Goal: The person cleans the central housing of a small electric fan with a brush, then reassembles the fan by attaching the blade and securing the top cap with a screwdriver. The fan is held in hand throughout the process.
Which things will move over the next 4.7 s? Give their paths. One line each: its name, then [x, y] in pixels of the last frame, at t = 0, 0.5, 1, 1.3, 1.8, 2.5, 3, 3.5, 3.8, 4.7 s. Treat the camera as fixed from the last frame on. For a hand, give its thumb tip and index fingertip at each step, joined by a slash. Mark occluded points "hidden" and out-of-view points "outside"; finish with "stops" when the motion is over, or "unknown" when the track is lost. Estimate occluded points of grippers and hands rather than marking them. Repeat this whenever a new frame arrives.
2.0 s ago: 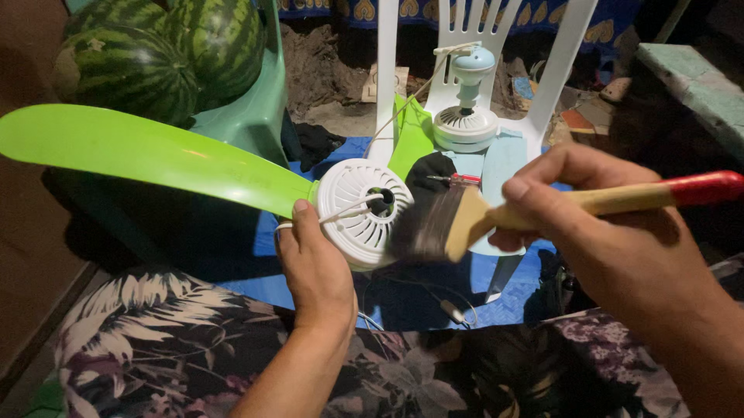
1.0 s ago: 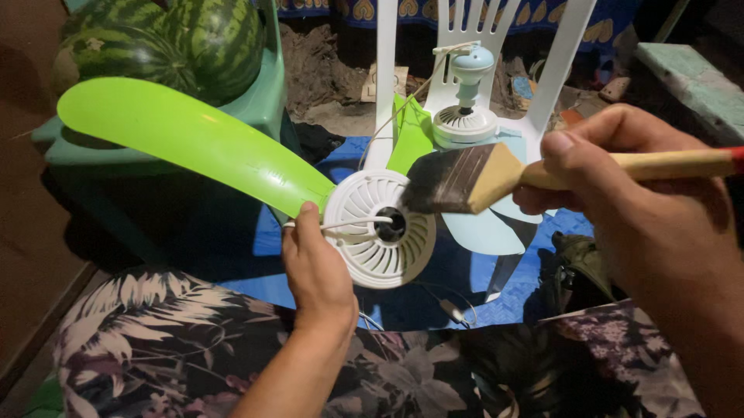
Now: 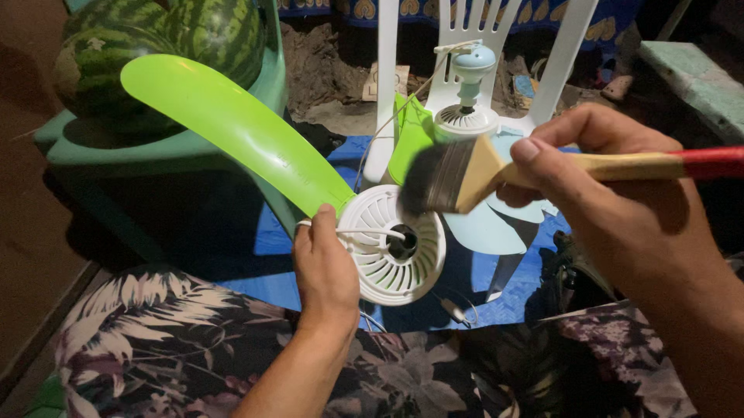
white fan housing with one green blade: [378, 237] [390, 249] [393, 257] [395, 261] [399, 274] [403, 275] [408, 268] [408, 277] [412, 283] [405, 264]
wooden paintbrush with red-tipped handle: [529, 172] [530, 179] [530, 175] [526, 190] [522, 198] [518, 194] [534, 173] [501, 200] [497, 213] [533, 165]
left hand: [320, 208]/[350, 206] [339, 211]/[361, 223] [349, 216]/[373, 226] [356, 217]/[377, 231] [370, 222]/[380, 252] [363, 223]/[386, 242] [355, 214]/[389, 222] [373, 228]/[394, 225] [376, 225]/[398, 226] [361, 208]/[401, 217]
right hand: [531, 153]/[527, 162] [531, 158]/[533, 169] [526, 155]/[527, 174] [507, 159]/[511, 182] [506, 172]/[510, 197] [499, 161]/[502, 195] [538, 143]/[536, 161] [481, 219]/[471, 203] [462, 237]/[464, 227] [554, 146]/[552, 155]

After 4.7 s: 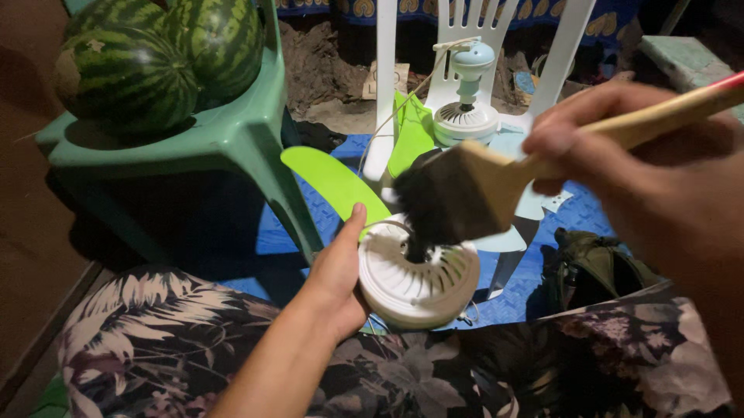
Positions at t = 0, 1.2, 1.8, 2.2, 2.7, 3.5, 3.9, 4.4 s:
white fan housing with one green blade: [407, 262] [379, 230] [383, 233] [384, 231] [388, 230] [399, 244] [396, 238] [388, 231]
wooden paintbrush with red-tipped handle: [535, 160] [495, 216] [522, 193] [557, 169] [552, 163] [526, 123] [553, 135] [555, 147]
left hand: [362, 206]/[402, 215] [349, 207]/[346, 202] [350, 205]/[349, 202] [338, 206]/[346, 200] [339, 203]/[364, 200] [351, 205]/[367, 202] [345, 202]/[362, 203] [335, 202]/[358, 199]
right hand: [555, 141]/[554, 150] [454, 240]/[452, 231] [485, 205]/[494, 200] [532, 185]/[529, 188] [540, 143]/[550, 141] [510, 117]/[508, 113] [542, 123]/[540, 123] [539, 140]/[537, 143]

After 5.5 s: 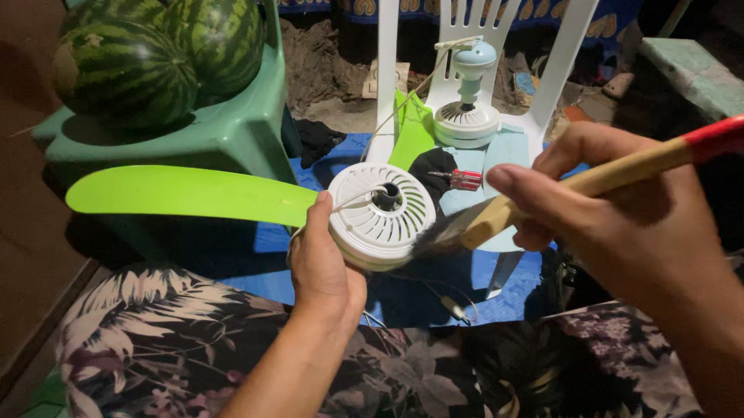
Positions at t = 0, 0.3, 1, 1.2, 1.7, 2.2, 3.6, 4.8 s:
white fan housing with one green blade: [372, 212] [365, 212] [366, 222] [372, 226] [375, 226] [373, 224] [409, 244] [407, 242]
wooden paintbrush with red-tipped handle: [546, 200] [496, 226] [506, 215] [540, 210] [562, 188] [541, 205] [549, 147] [560, 160]
left hand: [321, 198]/[341, 188] [319, 200]/[341, 192] [332, 206]/[349, 197] [332, 203]/[348, 195] [332, 207]/[346, 199] [332, 206]/[345, 196] [375, 212]/[393, 207] [367, 211]/[385, 210]
right hand: [502, 177]/[529, 201] [439, 212]/[472, 225] [487, 246]/[484, 227] [503, 234]/[494, 216] [538, 200]/[529, 192] [518, 229]/[503, 214] [526, 149]/[526, 142] [539, 137]/[542, 160]

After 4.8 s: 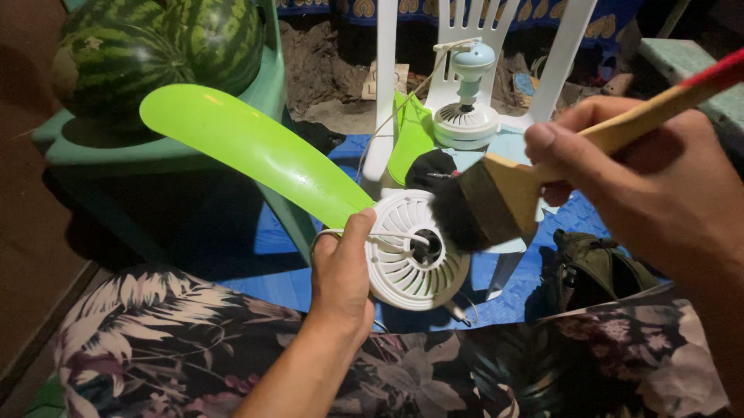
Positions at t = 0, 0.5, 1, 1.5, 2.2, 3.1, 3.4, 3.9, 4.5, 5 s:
white fan housing with one green blade: [406, 244] [398, 235] [376, 226] [375, 225] [377, 225] [382, 229] [382, 230] [381, 230] [399, 236] [399, 238]
wooden paintbrush with red-tipped handle: [558, 163] [568, 159] [544, 186] [536, 180] [551, 163] [544, 150] [540, 171] [549, 180] [546, 161] [549, 160]
left hand: [366, 213]/[384, 212] [348, 208]/[367, 205] [331, 206]/[350, 200] [330, 209]/[348, 199] [329, 209]/[347, 202] [334, 209]/[353, 203] [335, 210]/[356, 204] [335, 209]/[358, 203] [351, 212]/[372, 207] [354, 212]/[379, 211]
right hand: [536, 139]/[540, 162] [557, 124]/[558, 147] [524, 150]/[532, 178] [517, 158]/[521, 174] [535, 142]/[543, 156] [534, 132]/[536, 137] [521, 149]/[525, 162] [521, 146]/[529, 174] [534, 138]/[533, 152] [533, 134]/[538, 147]

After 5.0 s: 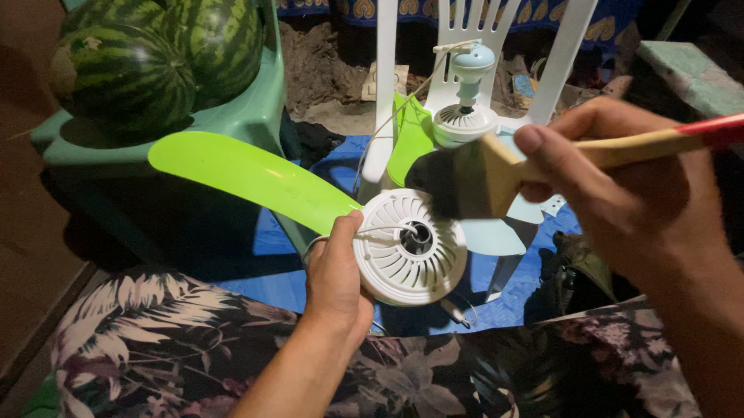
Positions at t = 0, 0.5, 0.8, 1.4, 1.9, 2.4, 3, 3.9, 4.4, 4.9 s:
white fan housing with one green blade: [396, 242] [391, 240] [387, 240] [379, 239] [378, 238] [378, 239] [384, 237] [368, 229] [371, 229] [375, 234]
wooden paintbrush with red-tipped handle: [546, 165] [553, 163] [545, 169] [530, 214] [517, 224] [518, 219] [560, 184] [487, 228] [491, 233] [509, 225]
left hand: [351, 215]/[376, 213] [347, 214]/[365, 212] stops
right hand: [531, 138]/[536, 151] [560, 126]/[552, 147] [542, 145]/[541, 159] [496, 234]/[503, 228] [480, 242]/[487, 244] [480, 237]/[483, 235] [535, 187]/[537, 193] [461, 244]/[466, 242] [460, 247]/[469, 241] [483, 243]/[490, 239]

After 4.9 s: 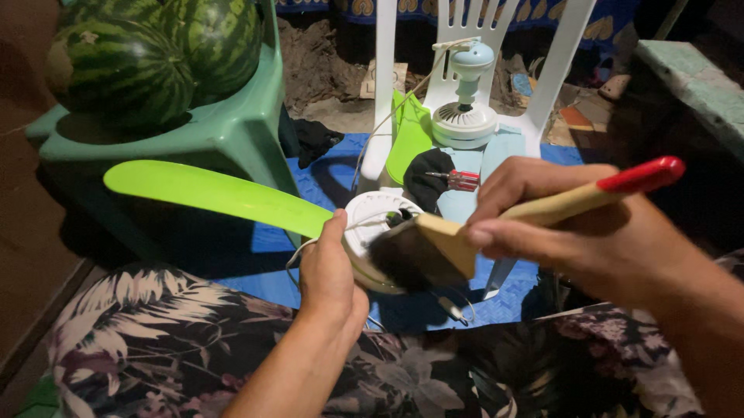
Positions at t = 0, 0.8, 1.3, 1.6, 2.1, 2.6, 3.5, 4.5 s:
white fan housing with one green blade: [373, 232] [394, 247] [396, 250] [395, 249] [398, 252] [405, 258] [374, 229] [374, 230]
wooden paintbrush with red-tipped handle: [507, 222] [549, 150] [528, 157] [539, 143] [541, 140] [503, 158] [551, 202] [547, 203]
left hand: [337, 213]/[359, 208] [348, 216]/[369, 216] [350, 218]/[369, 215] [351, 216]/[372, 216] [354, 217]/[372, 216] [364, 221]/[381, 223] [326, 208]/[343, 202] [328, 209]/[346, 204]
right hand: [481, 240]/[488, 236] [544, 137]/[553, 140] [507, 158]/[506, 160] [533, 137]/[530, 142] [528, 138]/[525, 139] [476, 172]/[475, 160] [515, 174]/[530, 203] [526, 172]/[544, 199]

